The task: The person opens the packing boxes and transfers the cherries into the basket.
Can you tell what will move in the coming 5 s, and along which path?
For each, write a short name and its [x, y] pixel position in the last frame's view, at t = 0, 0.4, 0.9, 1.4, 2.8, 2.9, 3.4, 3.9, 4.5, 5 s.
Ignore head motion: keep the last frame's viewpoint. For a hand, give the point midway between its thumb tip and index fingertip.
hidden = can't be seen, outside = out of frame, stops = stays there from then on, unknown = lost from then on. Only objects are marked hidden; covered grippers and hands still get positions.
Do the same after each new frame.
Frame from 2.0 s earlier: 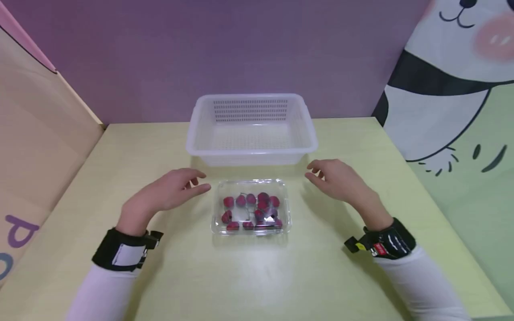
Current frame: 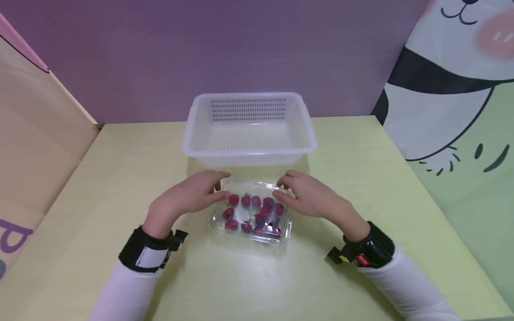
pair of red cherries: [240, 201] [241, 198] [245, 192] [247, 191] [251, 193] [252, 193] [256, 191] [258, 191] [260, 194] [262, 197]
left hand: [231, 186] [235, 185] [242, 185] [246, 185] [251, 196] [251, 195] [252, 193] [251, 194] [254, 196] [257, 211]

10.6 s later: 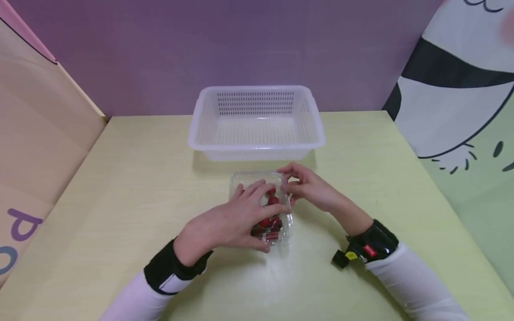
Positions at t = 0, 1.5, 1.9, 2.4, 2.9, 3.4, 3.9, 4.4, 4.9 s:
left hand: [281, 231] [278, 234] [283, 224] [282, 214] [277, 213] [272, 204] [271, 193] [266, 184] [252, 173]

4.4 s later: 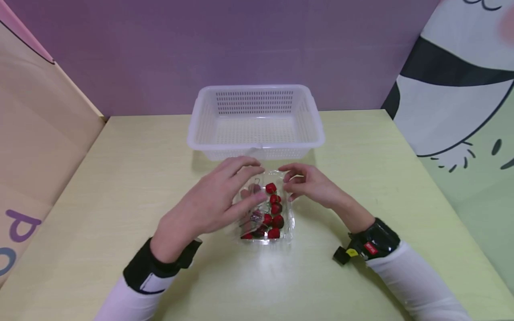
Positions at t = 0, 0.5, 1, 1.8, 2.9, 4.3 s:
pair of red cherries: [273, 194] [273, 194] [274, 194] [278, 191] [282, 189] [282, 188]
pair of red cherries: hidden [252, 228] [254, 228] [257, 225] [264, 222] [263, 221]
bunch of red cherries: hidden [272, 225] [274, 224] [278, 222] [283, 218] [282, 217]
left hand: [265, 183] [251, 173] [237, 166] [216, 162] [194, 173] [205, 196]
right hand: [283, 179] [283, 179] [284, 179] [287, 176] [291, 174] [292, 173]

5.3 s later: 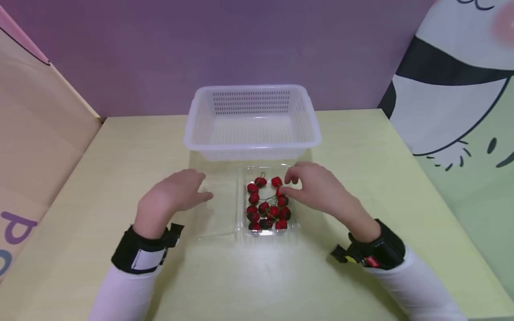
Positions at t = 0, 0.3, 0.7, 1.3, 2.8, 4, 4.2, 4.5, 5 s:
pair of red cherries: [279, 187] [279, 187] [279, 187] [278, 189] [283, 153] [296, 128] [297, 129] [281, 141] [281, 141]
left hand: [208, 193] [216, 192] [238, 177] [250, 180] [261, 204] [261, 219] stops
right hand: [285, 189] [282, 193] [281, 196] [283, 190] [297, 151] [309, 125] stops

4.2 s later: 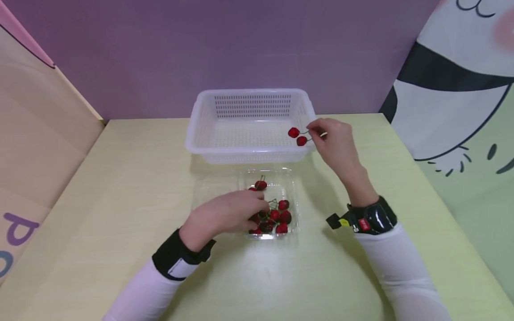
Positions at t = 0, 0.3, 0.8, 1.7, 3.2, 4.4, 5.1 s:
pair of red cherries: [298, 136] [281, 148] stops
pair of red cherries: [261, 222] [261, 223] [260, 222] [257, 210] [233, 151] [214, 135] [220, 149]
bunch of red cherries: [280, 220] [280, 220] [280, 220] [280, 220] [280, 220] [278, 222] [274, 212]
left hand: [262, 225] [261, 227] [263, 226] [256, 216] [232, 154] [216, 136] [217, 133]
right hand: [311, 130] [311, 131] [309, 132] [304, 138] [283, 200] [278, 221] [272, 207]

